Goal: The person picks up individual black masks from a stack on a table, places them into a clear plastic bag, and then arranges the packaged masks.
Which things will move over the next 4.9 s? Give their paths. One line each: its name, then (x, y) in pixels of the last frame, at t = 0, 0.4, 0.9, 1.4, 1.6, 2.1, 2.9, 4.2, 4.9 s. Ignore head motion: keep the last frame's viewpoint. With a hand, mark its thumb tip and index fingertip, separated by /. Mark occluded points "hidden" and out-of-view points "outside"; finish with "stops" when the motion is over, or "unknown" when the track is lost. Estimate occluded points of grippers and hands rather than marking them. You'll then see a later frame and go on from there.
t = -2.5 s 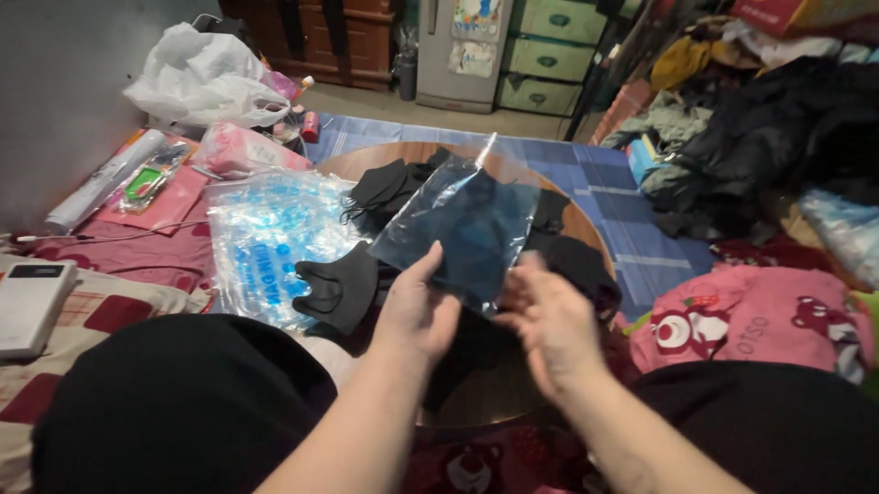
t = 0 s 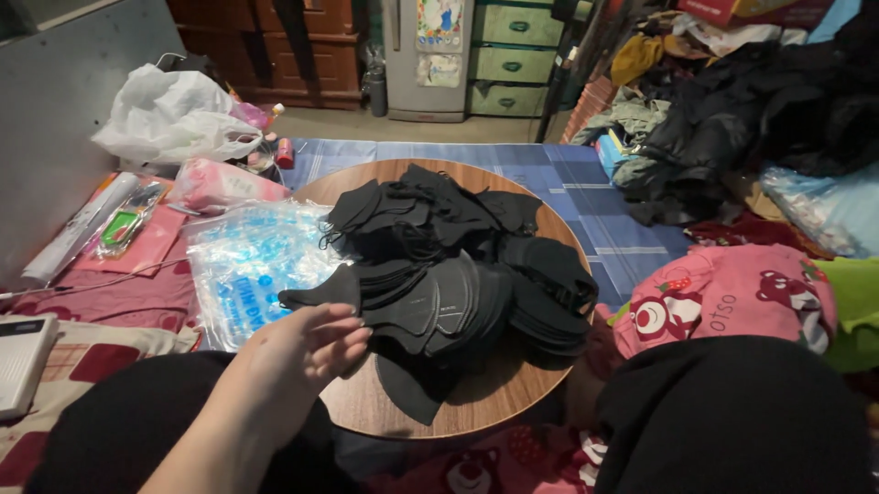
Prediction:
black face mask: (442, 301) (442, 301) (442, 301) (442, 301) (442, 301) (442, 301) (438, 298) (451, 291) (530, 224)
left hand: (328, 311)/(348, 313) (333, 308)/(345, 314) (336, 307)/(344, 311) (340, 312)/(356, 311) (357, 309)/(376, 310) (382, 304)/(393, 306) (384, 301)/(395, 302) (383, 298)/(396, 299) (369, 269)/(398, 295)
right hand: (836, 271)/(830, 267) (811, 290)/(809, 285) (776, 285)/(776, 280) unknown

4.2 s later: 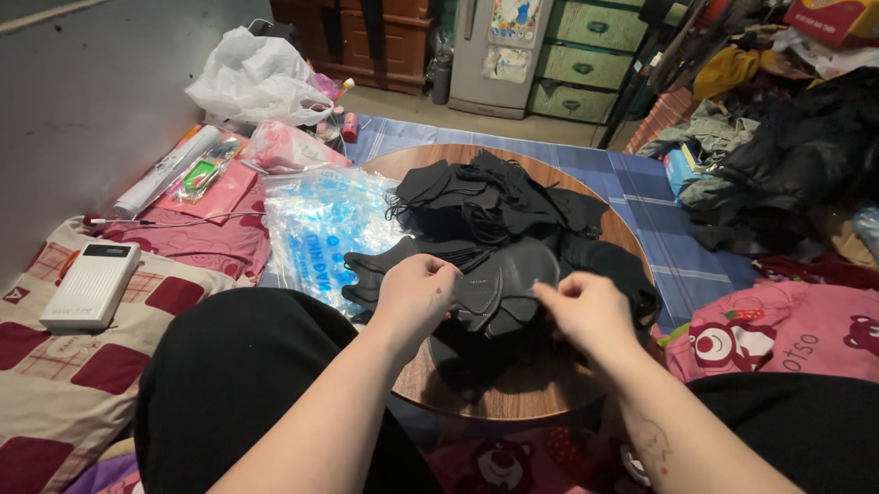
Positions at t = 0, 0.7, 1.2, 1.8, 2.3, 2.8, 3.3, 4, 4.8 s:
black face mask: (511, 279) (604, 223) (502, 294) (488, 287) stops
black face mask: (611, 266) (611, 266) (611, 266) (611, 266) (611, 266) (610, 270) (607, 282) (599, 280) (594, 281)
left hand: (447, 274)/(456, 277) (440, 242)/(462, 273) (513, 248)/(514, 284) (476, 246)/(488, 275) (470, 253)/(490, 282) (468, 255)/(485, 280) (467, 255)/(486, 282) (471, 246)/(476, 270) (471, 245)/(475, 268)
right hand: (539, 289)/(550, 302) (632, 176)/(630, 170) (496, 252)/(499, 246) (623, 259)/(628, 257) (620, 287)/(625, 272) (619, 286)/(640, 282) (634, 283)/(644, 272) (582, 294)/(599, 262) (596, 278)/(604, 255)

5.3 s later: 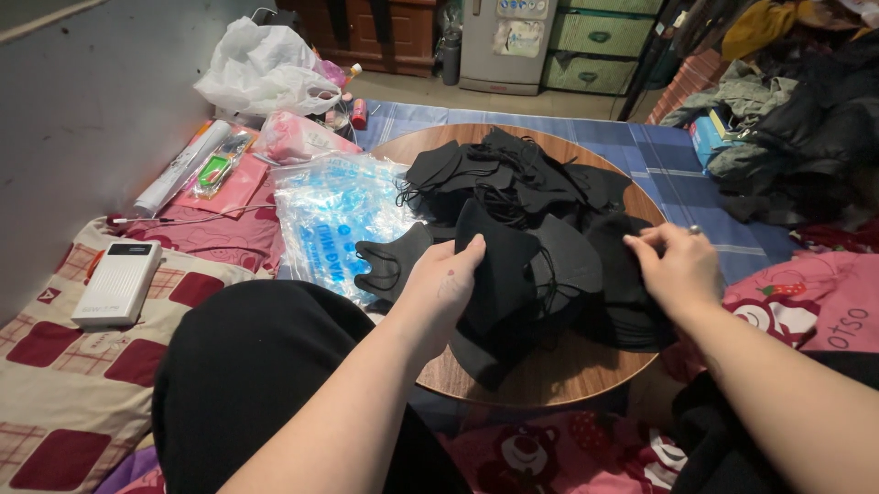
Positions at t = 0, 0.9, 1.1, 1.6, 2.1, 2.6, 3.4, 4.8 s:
black face mask: (622, 261) (659, 203) (623, 210) (520, 269) (519, 270) (523, 269) stops
left hand: (483, 229)/(492, 255) (480, 231)/(502, 245) (490, 220)/(504, 232) (486, 200)/(526, 231) (477, 199)/(520, 232) (528, 228)/(534, 243) (523, 232)/(531, 237) (516, 235)/(525, 239)
right hand: (632, 242)/(643, 249) (692, 184)/(700, 188) (642, 175)/(645, 172) (526, 231)/(531, 217) (520, 235)/(527, 219) (522, 233)/(533, 219) (522, 244)/(533, 221) (599, 151)/(598, 150)

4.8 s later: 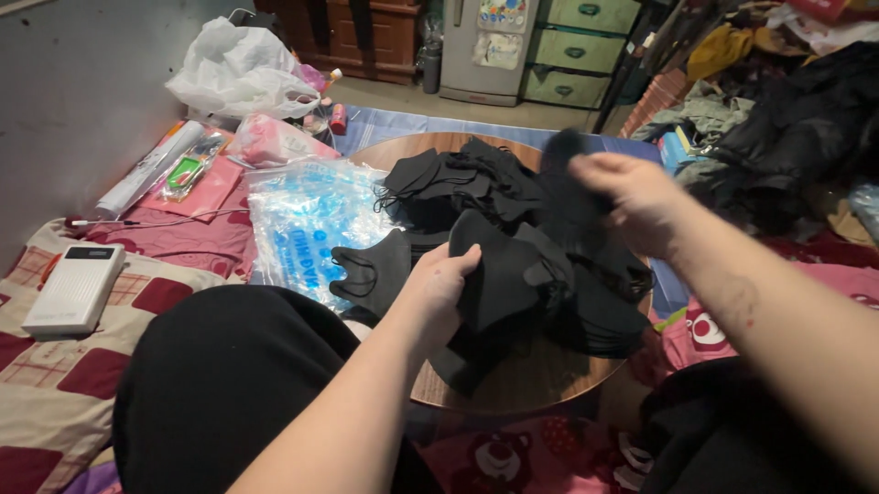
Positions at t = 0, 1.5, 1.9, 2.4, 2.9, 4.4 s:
black face mask: (571, 196) (494, 267) (497, 270) (498, 266) (502, 272) (500, 277)
left hand: (487, 241)/(496, 245) (441, 205)/(496, 238) (475, 214)/(506, 239) (489, 232)/(499, 238) (478, 237)/(484, 243) (482, 247)/(494, 254)
right hand: (567, 162)/(566, 160) (485, 240)/(493, 234) (489, 243)/(496, 239) (501, 270)/(502, 248) (589, 222)/(608, 220) (620, 280)/(642, 276)

